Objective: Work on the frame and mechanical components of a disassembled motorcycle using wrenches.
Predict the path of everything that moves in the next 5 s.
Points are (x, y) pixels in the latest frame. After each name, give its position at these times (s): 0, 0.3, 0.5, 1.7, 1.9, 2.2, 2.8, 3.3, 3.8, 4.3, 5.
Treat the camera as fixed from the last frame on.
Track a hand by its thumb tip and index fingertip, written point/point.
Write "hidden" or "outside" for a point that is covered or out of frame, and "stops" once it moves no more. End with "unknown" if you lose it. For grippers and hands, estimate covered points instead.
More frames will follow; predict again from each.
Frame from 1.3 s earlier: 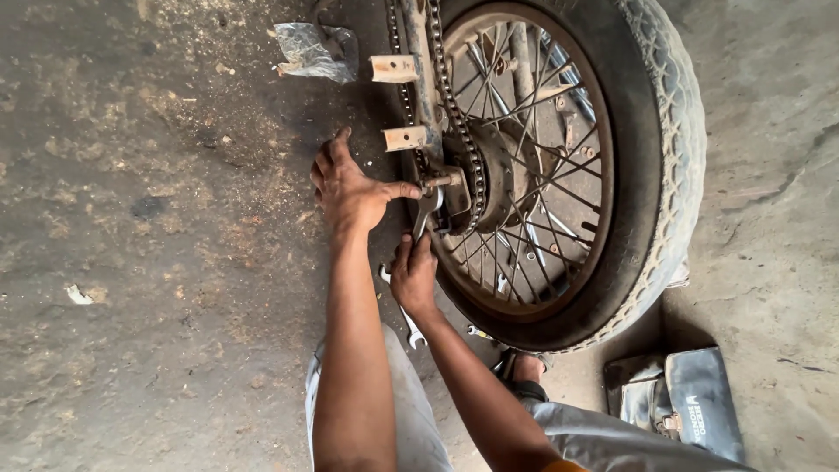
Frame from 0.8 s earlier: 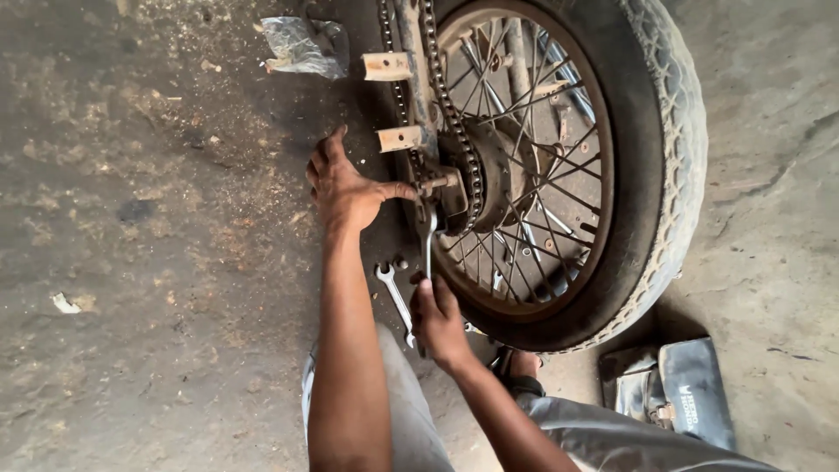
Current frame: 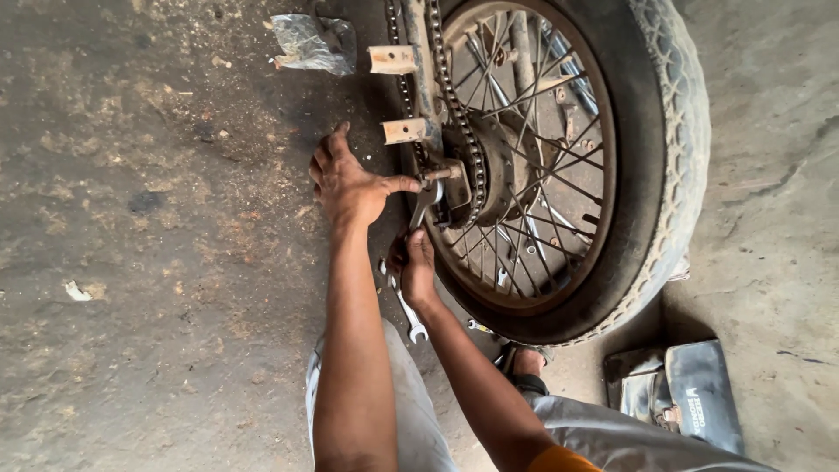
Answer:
large steel open-end wrench: (416, 224) (450, 263) (434, 260) (416, 238) (410, 220) (442, 259) (421, 253) (436, 258) (413, 243) (432, 248) (410, 232)
left hand: (418, 189)/(339, 124) (419, 186)/(341, 121) (417, 187)/(339, 120) (418, 189)/(341, 126) (419, 189)/(339, 125) (419, 195)/(341, 126) (423, 192)/(343, 130) (417, 193)/(337, 129) (417, 191)/(335, 130) (417, 192)/(336, 131) (412, 188)/(352, 138)
right hand: (421, 230)/(405, 240) (454, 248)/(441, 264) (441, 271)/(427, 291) (421, 242)/(403, 259) (415, 227)/(398, 235) (453, 264)/(440, 289) (424, 260)/(407, 277) (440, 267)/(426, 282) (417, 249)/(399, 261) (442, 260)/(429, 283) (410, 241)/(397, 250)

